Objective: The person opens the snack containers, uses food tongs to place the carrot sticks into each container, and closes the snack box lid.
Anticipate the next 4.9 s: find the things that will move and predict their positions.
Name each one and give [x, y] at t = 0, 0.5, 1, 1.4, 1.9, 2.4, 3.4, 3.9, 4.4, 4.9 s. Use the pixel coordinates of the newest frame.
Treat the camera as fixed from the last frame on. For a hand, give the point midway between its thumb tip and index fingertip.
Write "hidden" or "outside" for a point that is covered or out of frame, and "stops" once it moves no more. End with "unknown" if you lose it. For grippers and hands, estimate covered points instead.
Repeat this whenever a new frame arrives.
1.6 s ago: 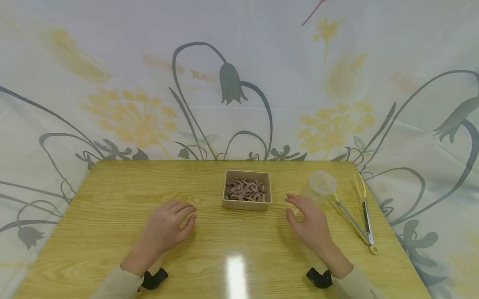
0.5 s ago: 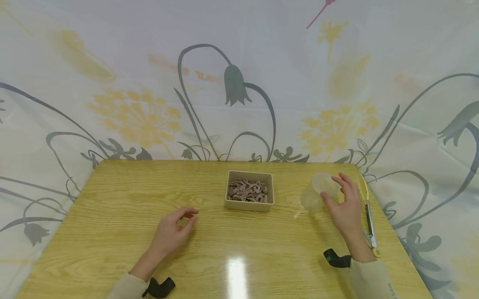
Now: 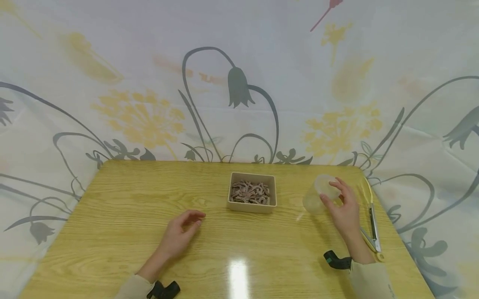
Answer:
clear plastic jar: [318, 197] [317, 201] [310, 207] [299, 215] [280, 225] [260, 235] [243, 239] [242, 236] [240, 231] [240, 231]
round clear plastic lid: [328, 187] [327, 190] [321, 196] [311, 203] [292, 211] [271, 220] [257, 222] [253, 221] [255, 218] [258, 221]
left hand: [206, 217] [211, 217] [220, 221] [225, 221] [231, 222] [241, 226] [245, 233] stops
right hand: [327, 189] [326, 192] [320, 200] [311, 209] [293, 216] [273, 224] [258, 226] [255, 225] [256, 214] [255, 213]

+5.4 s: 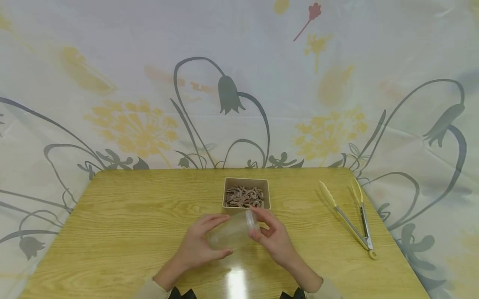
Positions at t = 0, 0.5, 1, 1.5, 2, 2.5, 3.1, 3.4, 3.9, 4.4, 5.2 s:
right hand: [251, 218] [252, 228] [251, 231] [254, 216] [252, 228] [256, 217] stops

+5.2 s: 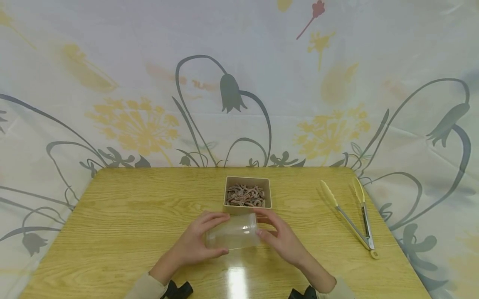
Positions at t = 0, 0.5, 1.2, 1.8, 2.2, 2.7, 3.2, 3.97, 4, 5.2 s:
clear plastic jar: [231, 232] [231, 233] [227, 228] [225, 227] [224, 226] [224, 225] [222, 225] [207, 221] [207, 221] [211, 231]
round clear plastic lid: [255, 228] [256, 231] [259, 229] [260, 234] stops
left hand: [233, 233] [233, 234] [227, 229] [225, 227] [224, 226] [223, 226] [220, 226] [210, 220] [210, 220] [214, 229]
right hand: [255, 219] [255, 220] [258, 221] [261, 230] [266, 233] [267, 236] [267, 237] [280, 227] [281, 226] [341, 200]

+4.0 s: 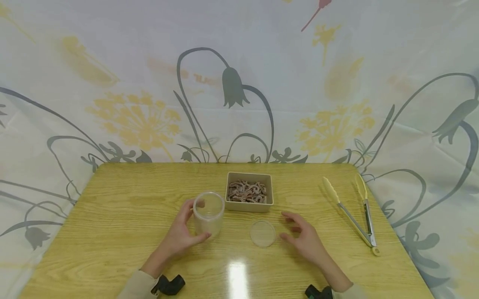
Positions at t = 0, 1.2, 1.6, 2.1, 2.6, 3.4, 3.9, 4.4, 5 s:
clear plastic jar: [209, 218] [213, 227] stops
yellow-tipped metal food tongs: [358, 214] [358, 214] [357, 213] [356, 212] [353, 211] [342, 208] [317, 201] [304, 195] [290, 192]
left hand: [211, 217] [215, 226] [216, 226] [217, 226] [216, 225] [215, 219] stops
right hand: [282, 223] [343, 198] [351, 199] [351, 205] [353, 205] [340, 204] [317, 201] [301, 196] [285, 193]

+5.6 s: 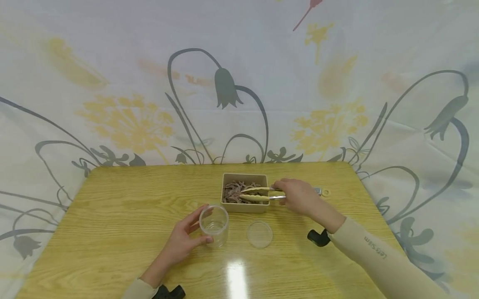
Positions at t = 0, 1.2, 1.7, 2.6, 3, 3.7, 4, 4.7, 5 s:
yellow-tipped metal food tongs: [283, 194] [281, 192] [286, 183] [284, 181] [283, 182] [288, 186] [288, 186] [286, 187] [283, 186]
right hand: [278, 196] [276, 193] [281, 186] [281, 184] [280, 185] [283, 188] [283, 188] [280, 190] [278, 188]

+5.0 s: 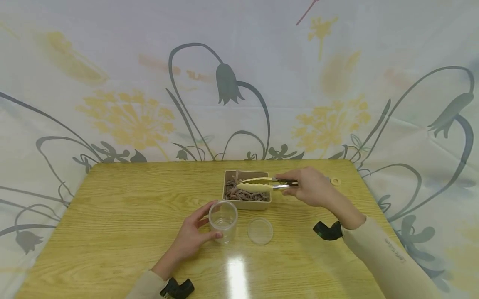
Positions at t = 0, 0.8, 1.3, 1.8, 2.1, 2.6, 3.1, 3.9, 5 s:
yellow-tipped metal food tongs: [284, 184] [271, 193] [270, 191] [250, 191] [253, 192] [258, 187] [276, 169] [282, 175] [284, 183]
small bunch of purplish snack sticks: [237, 181] [222, 206] [225, 210] [225, 216] [227, 225] stops
right hand: [280, 186] [267, 197] [266, 194] [255, 200] [249, 194] [252, 187] [273, 167] [277, 177] [280, 185]

